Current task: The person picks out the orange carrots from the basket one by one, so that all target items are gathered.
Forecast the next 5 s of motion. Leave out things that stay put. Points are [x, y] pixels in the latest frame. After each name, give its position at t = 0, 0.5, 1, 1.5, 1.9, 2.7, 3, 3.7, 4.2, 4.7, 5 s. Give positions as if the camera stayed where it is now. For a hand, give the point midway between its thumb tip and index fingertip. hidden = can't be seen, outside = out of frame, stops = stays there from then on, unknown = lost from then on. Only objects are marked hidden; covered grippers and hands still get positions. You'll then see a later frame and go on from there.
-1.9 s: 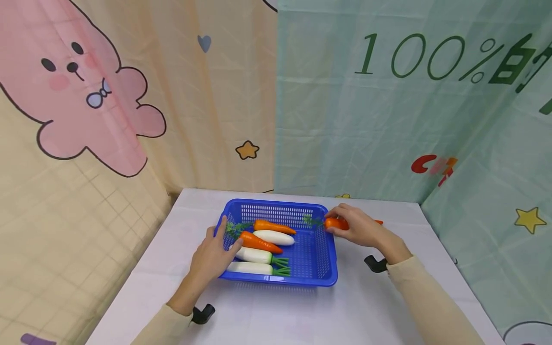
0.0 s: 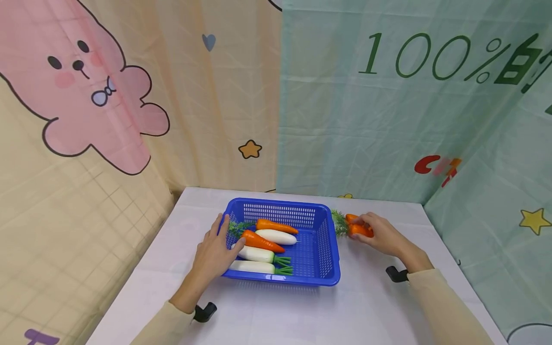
orange carrot: [361, 231] [363, 236] [364, 240] stops
right hand: [352, 233] [355, 238] [352, 244] [353, 244] [352, 240] [334, 227] [324, 226] [294, 230] [273, 232] [257, 233] [249, 234]

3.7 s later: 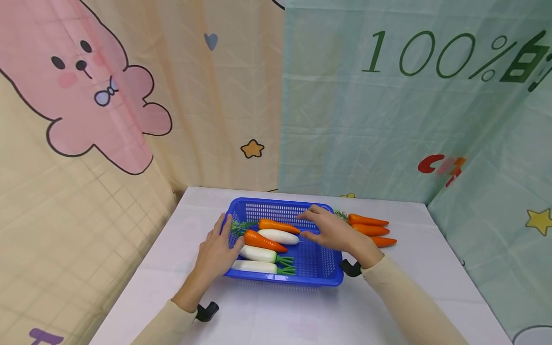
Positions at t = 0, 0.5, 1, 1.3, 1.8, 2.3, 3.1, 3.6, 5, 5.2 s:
orange carrot: [262, 241] [262, 241] [262, 241] [262, 241] [262, 242] [260, 241] [259, 241] [260, 240] [272, 231] [278, 229]
right hand: [297, 230] [275, 232] [259, 233] [251, 234] [244, 235] [242, 239] [243, 240] [244, 240] [262, 227] [269, 225]

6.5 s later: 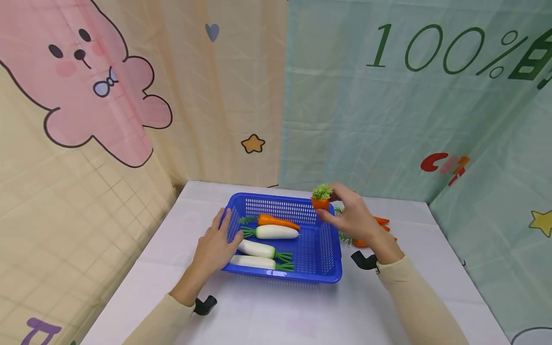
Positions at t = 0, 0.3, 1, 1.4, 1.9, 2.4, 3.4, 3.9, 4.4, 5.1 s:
orange carrot: [321, 205] [329, 207] [343, 215] [353, 219] [359, 225] [366, 233] [371, 248] [371, 253] [371, 253] [385, 247]
right hand: [317, 205] [323, 205] [338, 214] [346, 220] [352, 224] [361, 233] [362, 252] [362, 256] [361, 254] [346, 234]

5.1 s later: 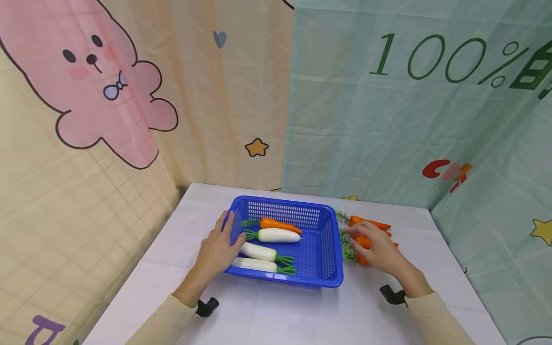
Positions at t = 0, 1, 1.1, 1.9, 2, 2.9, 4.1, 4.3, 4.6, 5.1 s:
right hand: [347, 239] [301, 218] [298, 217] [273, 221] [273, 221] [266, 230] [267, 228] [267, 227] [268, 227] [275, 226]

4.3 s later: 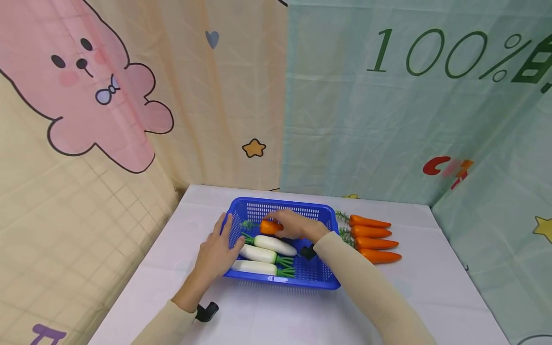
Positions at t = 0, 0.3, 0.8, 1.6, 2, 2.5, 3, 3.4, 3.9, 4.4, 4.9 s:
orange carrot: [275, 228] [277, 227] [282, 226] [293, 227] [300, 229] [309, 229] [326, 232] [338, 236] [354, 241] [368, 249] [376, 258]
right hand: [266, 229] [267, 228] [274, 227] [287, 228] [294, 229] [304, 229] [322, 233] [334, 236] [349, 241] [363, 250] [374, 259]

